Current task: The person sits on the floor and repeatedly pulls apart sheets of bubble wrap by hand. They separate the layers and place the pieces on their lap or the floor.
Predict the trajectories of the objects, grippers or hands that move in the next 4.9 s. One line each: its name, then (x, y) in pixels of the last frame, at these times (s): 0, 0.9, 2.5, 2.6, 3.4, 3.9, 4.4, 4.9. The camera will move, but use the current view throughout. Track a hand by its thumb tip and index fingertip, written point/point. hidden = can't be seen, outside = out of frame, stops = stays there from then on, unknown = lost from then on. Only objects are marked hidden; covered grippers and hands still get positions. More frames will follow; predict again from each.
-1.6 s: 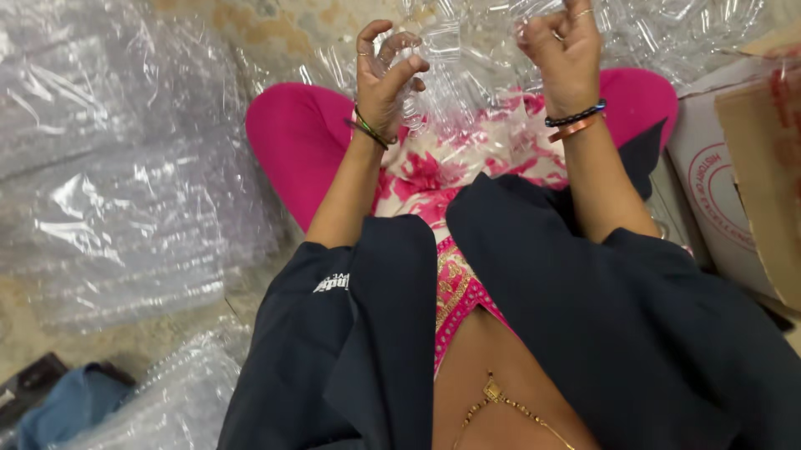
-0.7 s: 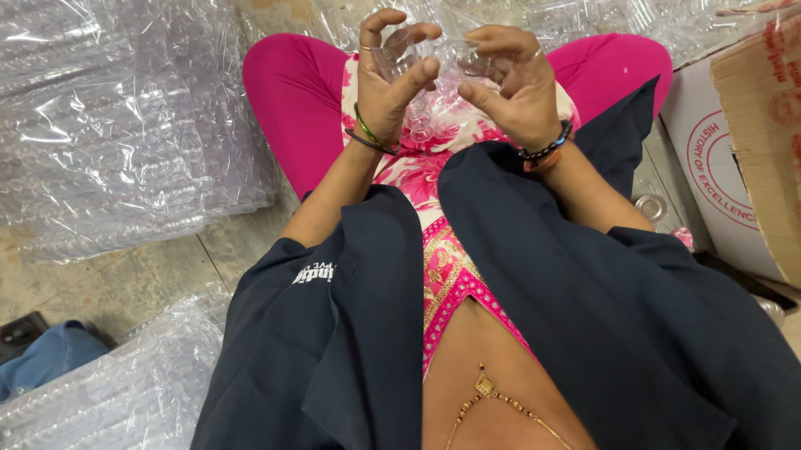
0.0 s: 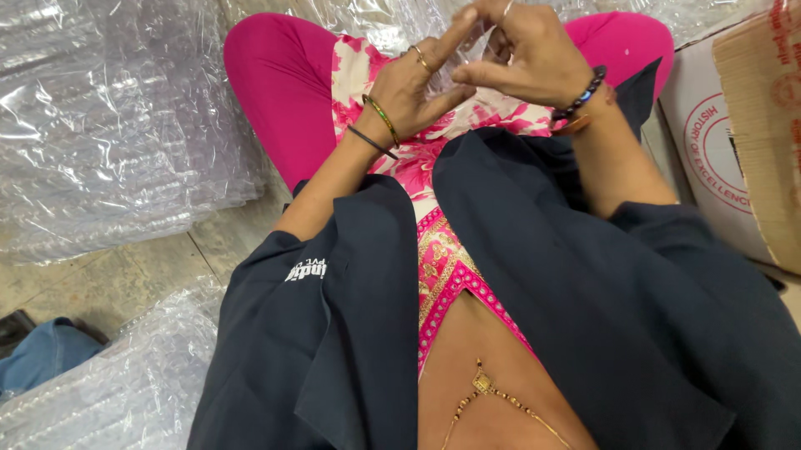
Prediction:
stack of clear plastic cups: (453, 56) (409, 30) outside outside outside outside outside outside
left hand: (467, 96)/(459, 20) (439, 43)/outside outside outside (415, 1)/outside outside outside outside
right hand: (469, 71)/(477, 24) (496, 23)/(458, 16) outside outside outside unknown

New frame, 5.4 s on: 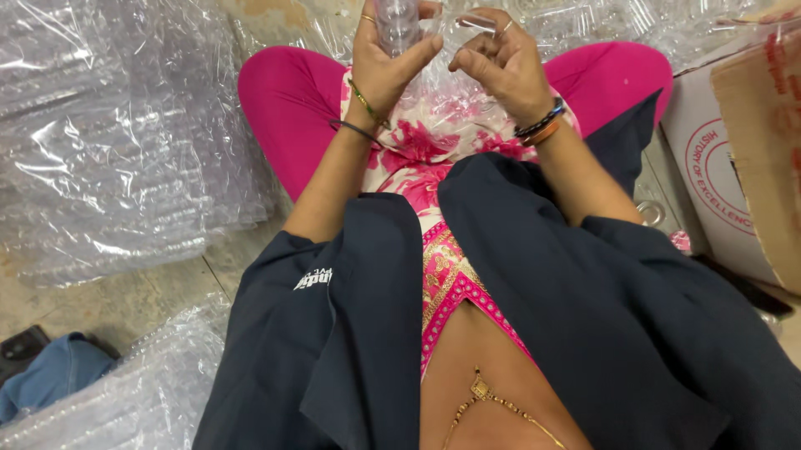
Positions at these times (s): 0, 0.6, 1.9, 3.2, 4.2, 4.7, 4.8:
stack of clear plastic cups: (397, 22) (398, 15) (382, 45) (423, 114) (443, 86) (442, 77) (448, 72)
clear plastic cup: (471, 31) (478, 45) (516, 40) hidden hidden hidden hidden
left hand: (435, 44)/(411, 1) (438, 37)/outside (423, 79)/(412, 39) (391, 158)/(372, 125) (411, 121)/(393, 88) (423, 117)/(402, 80) (428, 115)/(405, 75)
right hand: (462, 58)/(462, 17) (464, 74)/(462, 48) (509, 60)/(541, 22) (476, 66)/(477, 66) (495, 60)/(547, 12) (486, 85)/(571, 16) (483, 86)/(573, 21)

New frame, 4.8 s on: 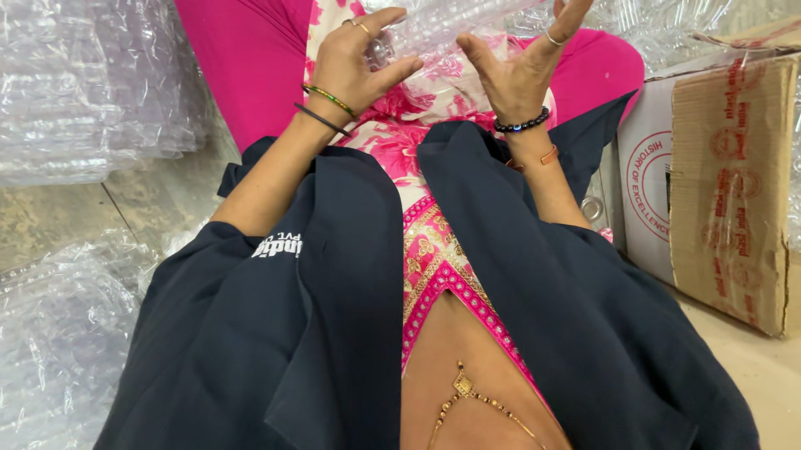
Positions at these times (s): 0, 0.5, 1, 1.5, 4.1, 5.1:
left hand: (416, 64)/(399, 11) (425, 60)/(406, 10) (431, 55)/(415, 4) (419, 72)/(416, 18) outside/(400, 3) outside
right hand: (474, 47)/outside (471, 57)/(570, 7) (470, 58)/(578, 15) (485, 29)/outside outside (444, 27)/outside

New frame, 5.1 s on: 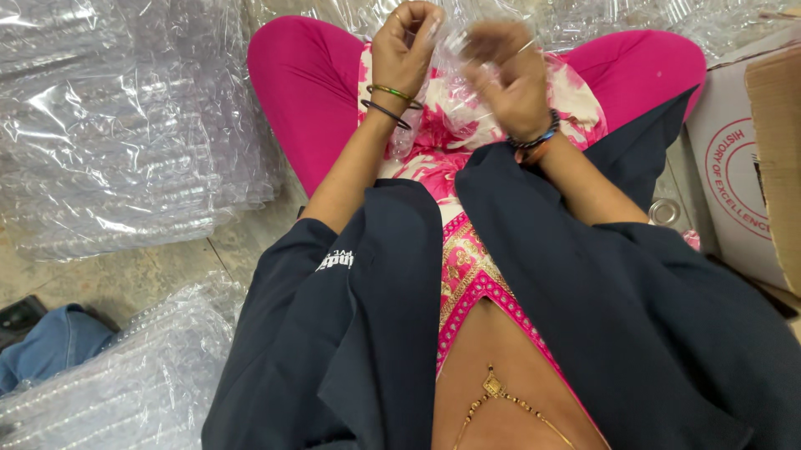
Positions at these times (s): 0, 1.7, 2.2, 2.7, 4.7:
stack of clear plastic cups: hidden outside (467, 22) (494, 28) (408, 6)
left hand: (441, 22)/(435, 10) (466, 1)/outside (452, 65)/(442, 7) (453, 76)/(441, 21) (436, 32)/(422, 9)
right hand: (473, 58)/(487, 21) (450, 20)/outside unknown

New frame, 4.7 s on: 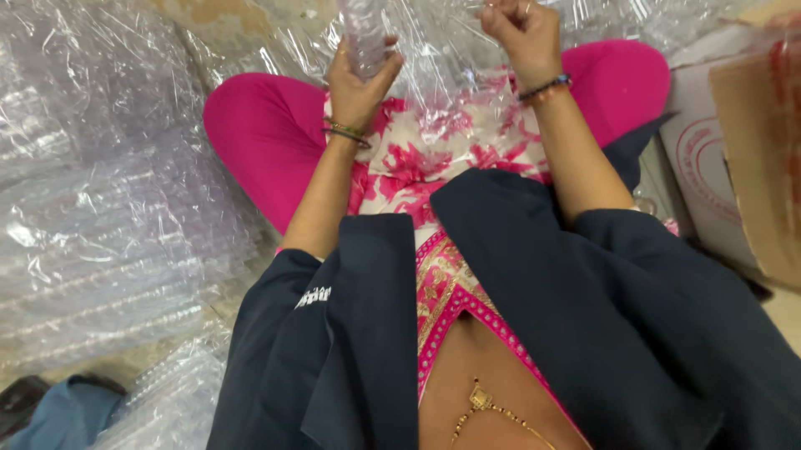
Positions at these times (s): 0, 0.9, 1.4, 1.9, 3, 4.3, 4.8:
stack of clear plastic cups: (364, 32) (393, 58) (399, 47) hidden (559, 135) hidden hidden
clear plastic bag of cups: (444, 81) (444, 81) (444, 81) (444, 81) (502, 107) (442, 117) (457, 151)
left hand: (398, 56)/(380, 33) (417, 93)/(392, 72) (422, 71)/(408, 32) (431, 70)/(409, 38) (482, 58)/(480, 88) (579, 185)/(594, 183) (438, 213)/(472, 210)

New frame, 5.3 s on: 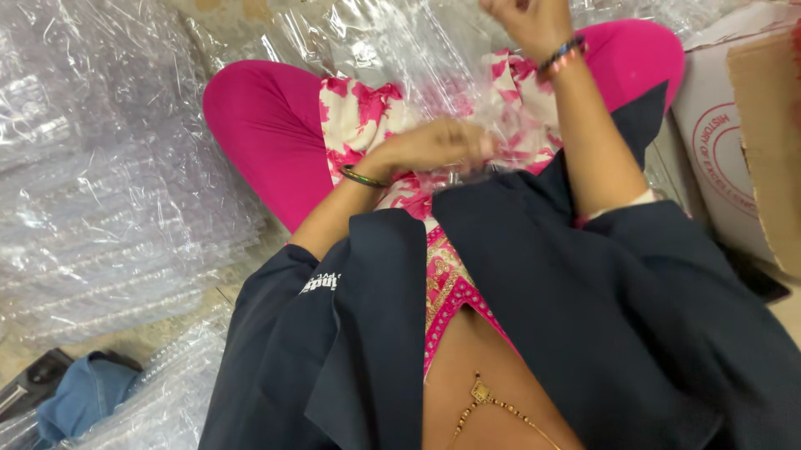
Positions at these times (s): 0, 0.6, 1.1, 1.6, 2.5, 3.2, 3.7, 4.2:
clear plastic bag of cups: (438, 81) (429, 67) (429, 67) (429, 67) (429, 67) (429, 67) hidden hidden
clear plastic cup: hidden hidden hidden hidden (444, 7) (361, 41) (392, 73) (392, 55)
clear plastic cup: hidden hidden hidden hidden hidden (535, 16) (428, 37) (440, 70)
left hand: (488, 152)/(496, 157) (434, 42)/(447, 29) outside outside outside (386, 66)/(385, 11) (427, 83)/(407, 45) (412, 57)/(411, 27)
right hand: (483, 2)/(504, 3) (449, 46)/(440, 59) unknown

